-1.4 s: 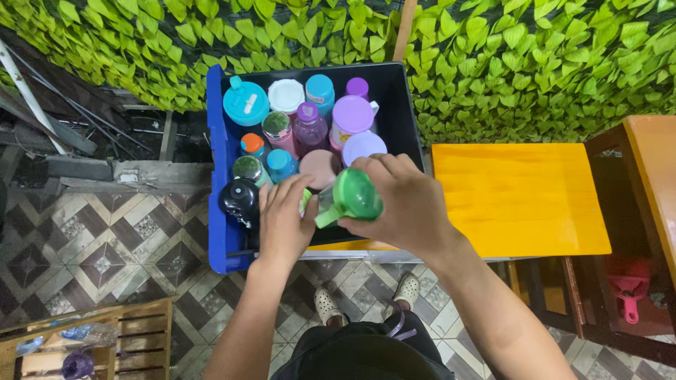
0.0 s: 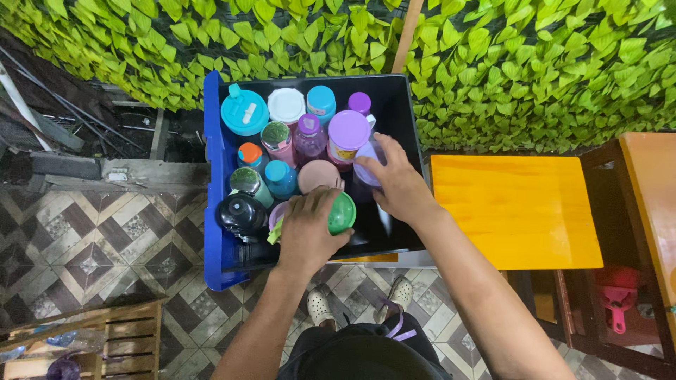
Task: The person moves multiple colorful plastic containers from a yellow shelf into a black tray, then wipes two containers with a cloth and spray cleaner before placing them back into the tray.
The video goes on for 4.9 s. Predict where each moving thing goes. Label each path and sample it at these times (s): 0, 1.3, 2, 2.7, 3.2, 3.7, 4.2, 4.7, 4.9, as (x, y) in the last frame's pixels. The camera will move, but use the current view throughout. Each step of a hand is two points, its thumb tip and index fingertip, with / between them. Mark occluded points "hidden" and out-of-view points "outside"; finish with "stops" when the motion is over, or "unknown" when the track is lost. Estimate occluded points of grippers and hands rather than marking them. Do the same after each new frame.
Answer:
clear bottle with green lid: (336, 213) (354, 221) hidden hidden hidden hidden hidden hidden hidden
mug with lavender lid: (369, 169) (389, 176) hidden hidden hidden hidden hidden hidden hidden
left hand: (348, 233)/(338, 189) (446, 262)/(451, 239) (636, 356)/(651, 341) outside outside outside outside outside outside
right hand: (376, 195)/(359, 160) (491, 266)/(540, 238) outside outside outside outside outside outside outside

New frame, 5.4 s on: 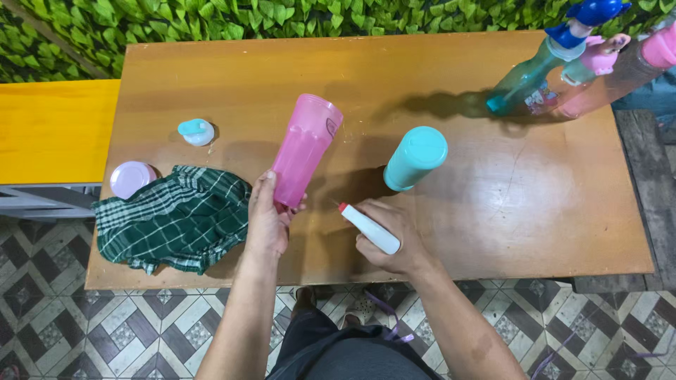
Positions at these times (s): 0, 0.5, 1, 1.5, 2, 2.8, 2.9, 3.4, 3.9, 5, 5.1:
translucent pink tumbler: (305, 151) (317, 181) (323, 179) (318, 181) (279, 182) (194, 214) (195, 216) (217, 221) (230, 211) (173, 220) (166, 225)
spray cleaner bottle: (371, 229) (398, 225) (378, 241) (390, 218) (419, 195) (445, 211) stops
green plaid cloth: (174, 220) (174, 220) (174, 220) (174, 220) (174, 220) (237, 206) (236, 208) (193, 205) (238, 214) (213, 242) (203, 270)
left hand: (269, 175)/(278, 171) (270, 200)/(290, 198) (309, 220)/(286, 181) (303, 221)/(280, 183) (267, 218)/(251, 200) (181, 240)/(196, 211) (167, 233)/(198, 215) (209, 237)/(222, 215) (208, 234)/(234, 207) (165, 263)/(171, 210) (173, 276)/(170, 215)
right hand: (362, 236)/(350, 212) (382, 233)/(372, 206) (373, 243)/(362, 220) (384, 224)/(380, 200) (416, 183)/(443, 153) (287, 210)/(305, 185) (294, 202)/(308, 196) (205, 209)/(218, 173) (248, 202)/(264, 170) (198, 287)/(209, 246) (191, 295)/(198, 256)

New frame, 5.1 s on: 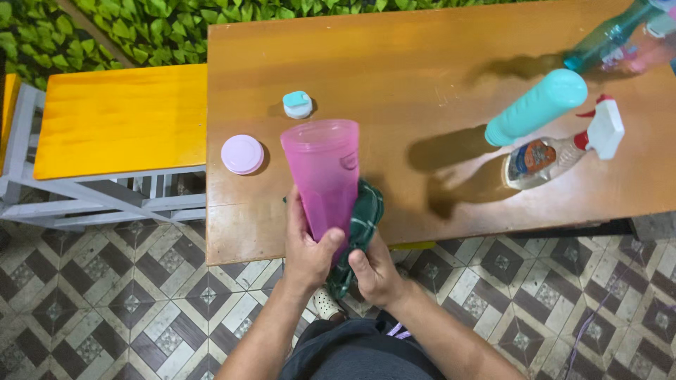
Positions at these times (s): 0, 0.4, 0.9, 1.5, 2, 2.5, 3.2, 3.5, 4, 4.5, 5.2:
translucent pink tumbler: (324, 183) (357, 189) (444, 199) (439, 194) (394, 185) (365, 195) (429, 177) (450, 180) (402, 187) (381, 204) (480, 187)
green plaid cloth: (359, 227) (410, 218) (540, 220) (531, 232) (466, 227) (420, 233) (515, 204) (525, 215) (469, 221) (429, 234) (554, 232)
left hand: (341, 231)/(313, 178) (376, 235)/(323, 185) (451, 232)/(413, 184) (466, 230)/(425, 188) (430, 228)/(374, 183) (374, 233)/(348, 181) (456, 211)/(420, 175) (461, 218)/(420, 167) (414, 219)/(381, 178) (366, 234)/(371, 187) (495, 229)/(442, 176)
right hand: (354, 251)/(343, 217) (388, 259)/(373, 220) (491, 265)/(457, 226) (485, 268)/(460, 225) (431, 246)/(415, 208) (395, 250)/(381, 219) (466, 199)/(444, 176) (475, 205)/(457, 176) (442, 219)/(420, 179) (405, 214)/(390, 187) (494, 233)/(477, 220)

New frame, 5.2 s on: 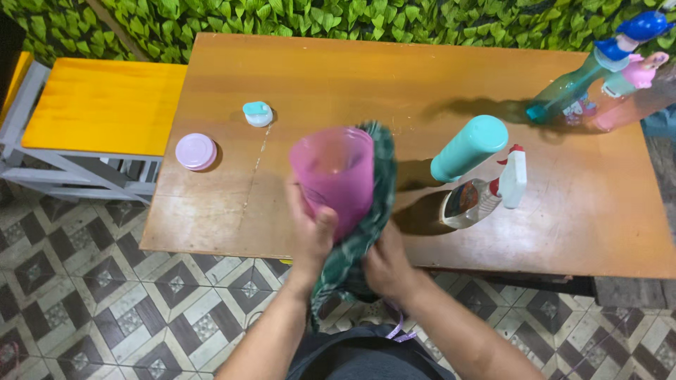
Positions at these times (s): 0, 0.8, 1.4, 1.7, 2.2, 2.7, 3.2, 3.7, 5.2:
translucent pink tumbler: (335, 182) (292, 185) (233, 175) (256, 187) (315, 193) (284, 172) (269, 152) (261, 151) (206, 153)
green plaid cloth: (364, 227) (318, 215) (258, 218) (274, 233) (335, 228) (316, 211) (264, 220) (237, 214) (187, 125)
left hand: (326, 218)/(314, 168) (264, 198)/(300, 182) (209, 211)/(239, 164) (218, 197)/(252, 170) (286, 206)/(308, 176) (268, 195)/(281, 164) (207, 197)/(223, 157) (211, 196)/(224, 179) (167, 119)/(188, 94)
right hand: (359, 234)/(351, 221) (326, 200)/(316, 184) (256, 212)/(248, 192) (278, 220)/(273, 202) (342, 203)/(335, 190) (314, 201)/(307, 180) (257, 214)/(266, 176) (261, 205)/(270, 162) (191, 135)/(256, 101)

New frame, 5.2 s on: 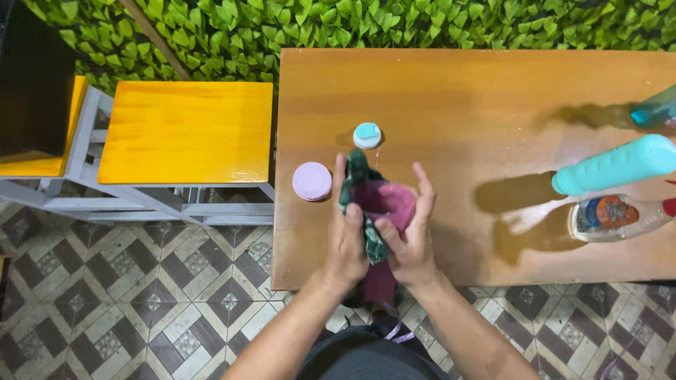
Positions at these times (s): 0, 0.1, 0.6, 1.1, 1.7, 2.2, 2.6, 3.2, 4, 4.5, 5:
translucent pink tumbler: (382, 234) (378, 252) (426, 266) (467, 277) (445, 249) (471, 265) (469, 245) (431, 260) (456, 230) (471, 188) (447, 221)
green plaid cloth: (360, 206) (362, 209) (366, 237) (412, 246) (401, 230) (383, 226) (370, 227) (378, 225) (385, 220) (372, 210) (364, 213)
left hand: (353, 208)/(342, 164) (364, 209)/(372, 188) (401, 222)/(401, 206) (443, 222)/(446, 200) (421, 215)/(395, 169) (389, 204)/(410, 197) (385, 216)/(407, 207) (379, 203)/(405, 177) (409, 215)/(416, 192) (395, 211)/(415, 197) (382, 214)/(403, 196)
right hand: (377, 221)/(420, 164) (379, 227)/(419, 166) (436, 276)/(394, 241) (444, 297)/(437, 222) (444, 259)/(445, 205) (425, 261)/(453, 217) (419, 253)/(444, 212) (441, 277)/(422, 216) (494, 232)/(478, 176) (444, 219)/(459, 179) (435, 255)/(462, 206)

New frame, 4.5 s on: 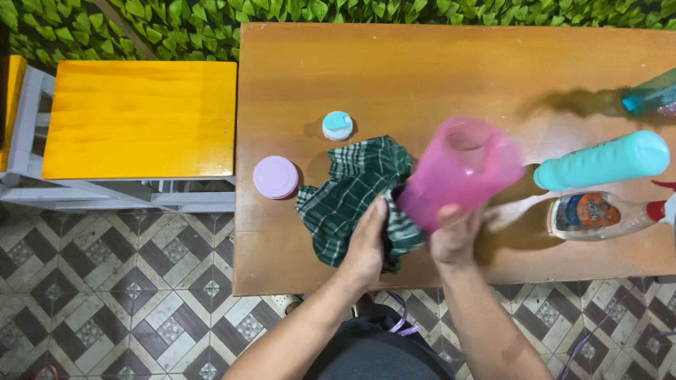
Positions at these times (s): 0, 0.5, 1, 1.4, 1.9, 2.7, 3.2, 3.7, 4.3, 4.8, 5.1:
translucent pink tumbler: (457, 177) (432, 211) (456, 228) (421, 210) (437, 201) (477, 181) (355, 186) (293, 214) (302, 218) (331, 230) (298, 205)
green plaid cloth: (354, 201) (344, 204) (353, 214) (346, 212) (344, 212) (356, 189) stops
round lilac lid: (276, 177) (276, 177) (276, 177) (276, 177) (276, 177) (276, 177) (262, 171) (227, 207) (235, 212) (246, 223) (184, 216)
left hand: (378, 201)/(400, 186) (364, 204)/(387, 185) (384, 206)/(413, 201) (396, 211)/(384, 171) (414, 227)/(398, 183) (359, 205)/(356, 185) (286, 184)/(275, 153) (262, 203)/(264, 185) (276, 214)/(270, 190) (292, 235)/(279, 194) (248, 213)/(238, 183)
right hand: (428, 210)/(445, 168) (419, 247)/(447, 196) (431, 239)/(429, 202) (415, 222)/(444, 179) (444, 207)/(467, 166) (441, 201)/(504, 162) (348, 226)/(381, 175) (319, 243)/(293, 198) (329, 245)/(298, 199) (345, 253)/(320, 209) (333, 228)/(329, 168)

